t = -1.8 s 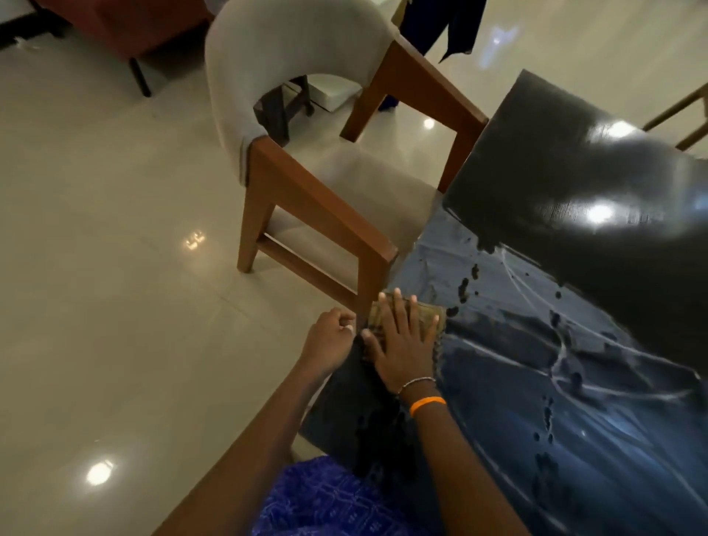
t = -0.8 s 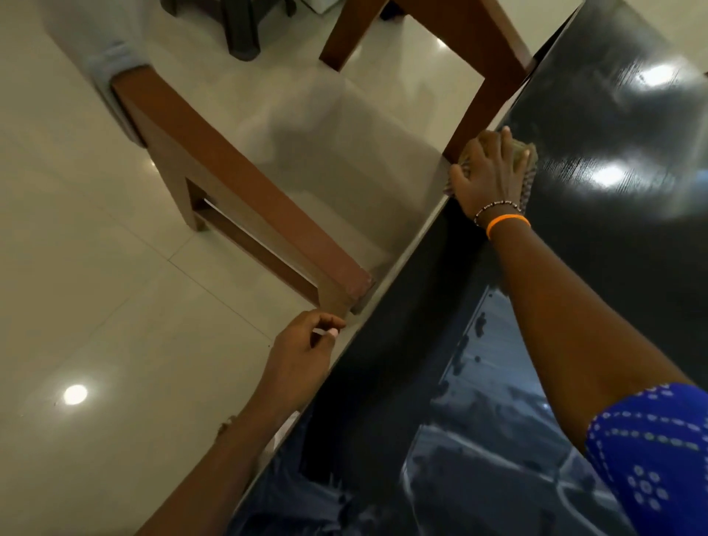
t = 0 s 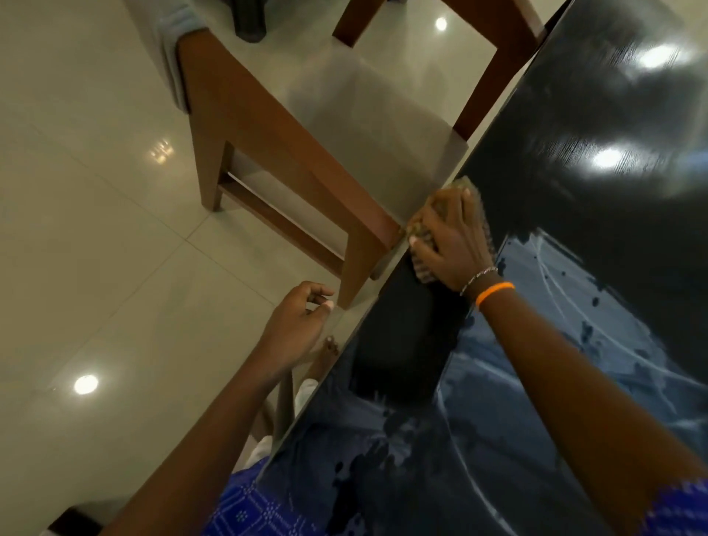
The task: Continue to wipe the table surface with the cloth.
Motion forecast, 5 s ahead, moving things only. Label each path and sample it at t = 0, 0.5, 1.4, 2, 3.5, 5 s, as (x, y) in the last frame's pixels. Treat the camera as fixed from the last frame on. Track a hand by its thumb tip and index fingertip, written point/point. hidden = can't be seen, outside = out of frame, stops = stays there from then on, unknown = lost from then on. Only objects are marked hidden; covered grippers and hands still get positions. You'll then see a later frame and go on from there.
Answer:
checkered cloth: (451, 228) (374, 361) (576, 404) (570, 345) (670, 345) (618, 348)
left hand: (329, 299)/(335, 289) (306, 329)/(319, 309) (434, 419)/(436, 349) (498, 408)/(501, 344) (551, 423)/(555, 359) (601, 480)/(607, 416)
right hand: (413, 238)/(424, 222) (318, 371)/(323, 334) (561, 374)/(597, 362) (553, 328)/(571, 295) (651, 321)/(688, 322) (599, 355)/(608, 320)

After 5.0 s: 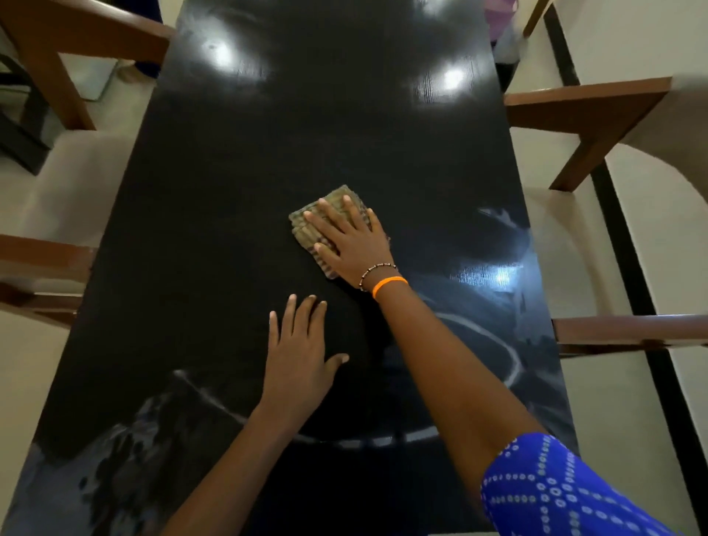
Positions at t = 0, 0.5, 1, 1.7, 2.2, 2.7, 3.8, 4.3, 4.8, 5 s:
checkered cloth: (335, 230) (510, 198) (521, 232) (478, 270) (377, 208) (155, 198) (120, 230) (313, 225) (217, 263) (113, 291)
left hand: (348, 345)/(322, 290) (476, 309)/(461, 257) (471, 312)/(459, 262) (405, 321)/(390, 278) (247, 305)/(218, 266) (127, 312)/(86, 276) (79, 337)/(52, 300) (78, 337)/(68, 306) (50, 343)/(74, 311) (36, 359)/(59, 315)
right hand: (321, 245)/(312, 213) (500, 199)/(514, 175) (515, 234)/(538, 212) (447, 269)/(470, 236) (348, 208)/(369, 175) (122, 213)/(128, 172) (82, 249)/(81, 209) (284, 234)/(309, 202) (177, 270)/(214, 228) (66, 315)/(81, 274)

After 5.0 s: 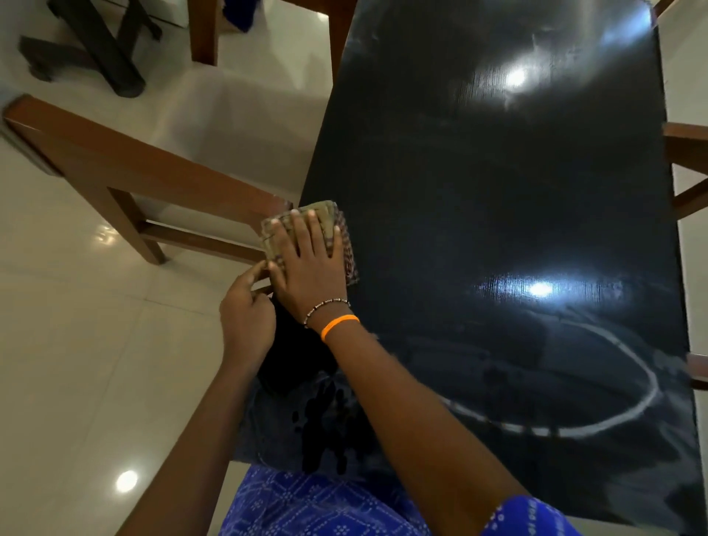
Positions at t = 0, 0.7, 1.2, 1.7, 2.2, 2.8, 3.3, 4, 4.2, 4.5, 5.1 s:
checkered cloth: (311, 245) (550, 324) (297, 312) (492, 376) (294, 382) (288, 300) (266, 434) (260, 428) (331, 440) (530, 482) (474, 474)
left hand: (258, 296)/(271, 259) (285, 340)/(269, 309) (228, 380)/(240, 350) (247, 388)/(263, 362) (227, 398)/(252, 385) (163, 456)/(190, 445) (187, 449)/(216, 429) (209, 479)/(222, 452) (255, 501)/(264, 472) (373, 531)/(386, 513) outside/(438, 517)
right hand: (275, 260)/(281, 222) (523, 328)/(546, 298) (258, 333)/(269, 286) (468, 381)/(491, 340) (258, 407)/(268, 353) (248, 320)/(266, 298) (254, 466)/(217, 442) (233, 448)/(210, 413) (310, 459)/(292, 426) (503, 494)/(502, 456) (436, 488)/(451, 432)

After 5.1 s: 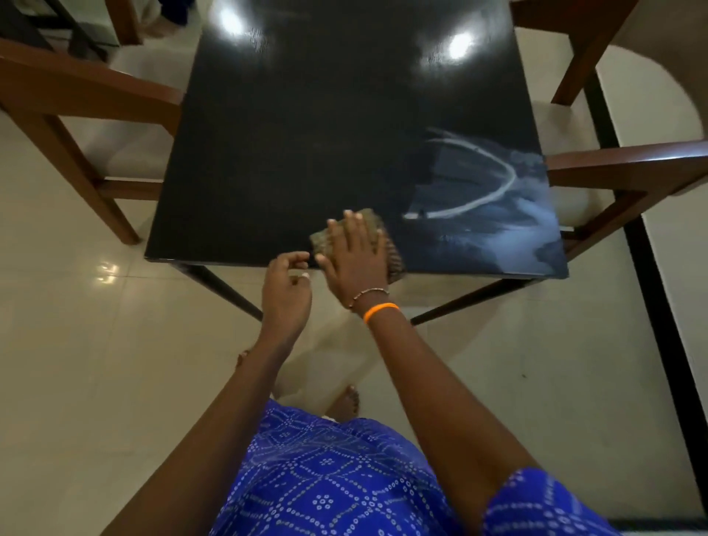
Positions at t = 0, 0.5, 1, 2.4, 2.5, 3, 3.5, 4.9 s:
checkered cloth: (357, 248) (528, 248) (375, 205) (514, 145) (501, 140) (447, 104) (438, 80) (530, 193)
left hand: (304, 273)/(310, 251) (369, 246)/(375, 238) (334, 204)/(342, 194) (365, 136)/(373, 123) (357, 138)/(365, 125) (390, 121)/(395, 109) (409, 121)/(413, 109) (464, 205)/(471, 190)
right hand: (323, 256)/(336, 223) (503, 235)/(528, 228) (348, 217)/(345, 190) (498, 138)/(514, 123) (478, 128)/(497, 117) (429, 105)/(429, 82) (414, 74)/(421, 53) (520, 187)/(548, 171)

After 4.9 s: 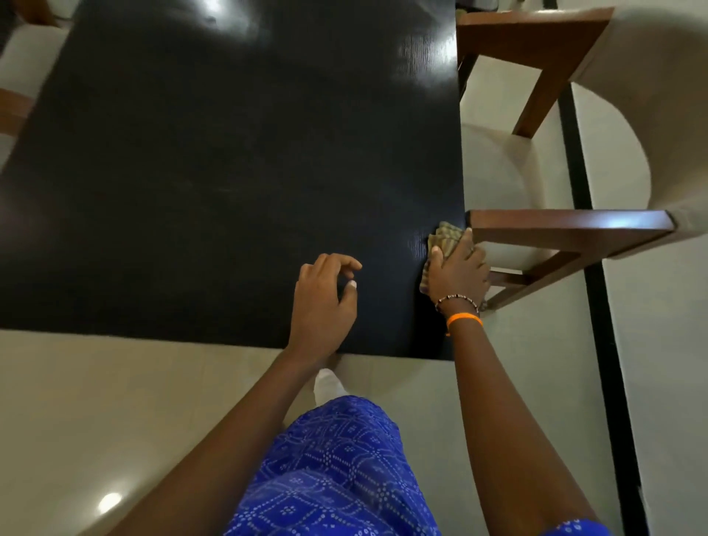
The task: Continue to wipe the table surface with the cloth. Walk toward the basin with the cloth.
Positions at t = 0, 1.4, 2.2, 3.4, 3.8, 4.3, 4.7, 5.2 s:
checkered cloth: (449, 256) (277, 321) (10, 300) (358, 325) (443, 332) (531, 352) (572, 413) (694, 353)
left hand: (351, 281)/(359, 265) (175, 399)/(188, 386) (19, 384)/(35, 379) (309, 383)/(318, 365) (389, 385)/(391, 372) (449, 400)/(449, 391) (600, 400)/(592, 399) outside
right hand: (438, 249)/(471, 233) (290, 358)/(248, 320) (11, 332)/outside (354, 357)/(331, 317) (436, 365)/(424, 322) (531, 361)/(531, 329) (586, 384)/(556, 376) outside/(672, 337)

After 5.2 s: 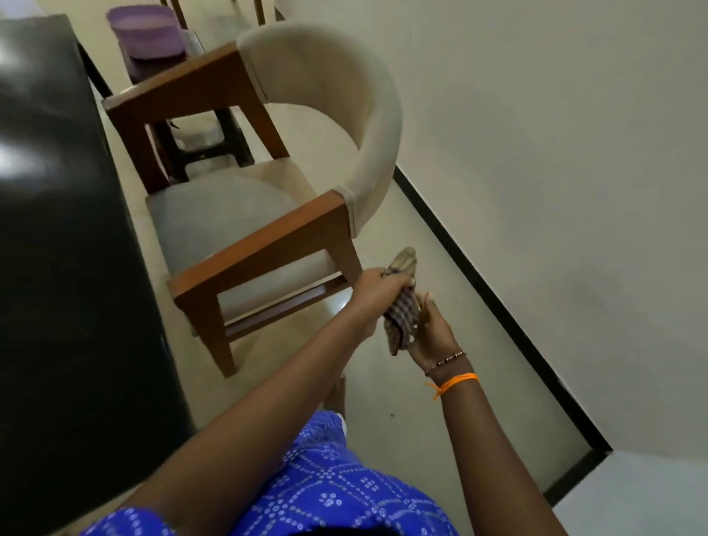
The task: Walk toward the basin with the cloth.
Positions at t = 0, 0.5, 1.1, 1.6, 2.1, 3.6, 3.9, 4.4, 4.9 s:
checkered cloth: (400, 303) (455, 169) (453, 63) (358, 1) outside outside outside outside outside
left hand: (414, 282)/(411, 285) (460, 149)/(456, 150) (451, 54)/(447, 56) outside/(351, 0) outside outside outside outside outside
right hand: (427, 290)/(399, 291) (464, 172)/(448, 171) (459, 62)/(449, 72) outside outside outside outside outside outside

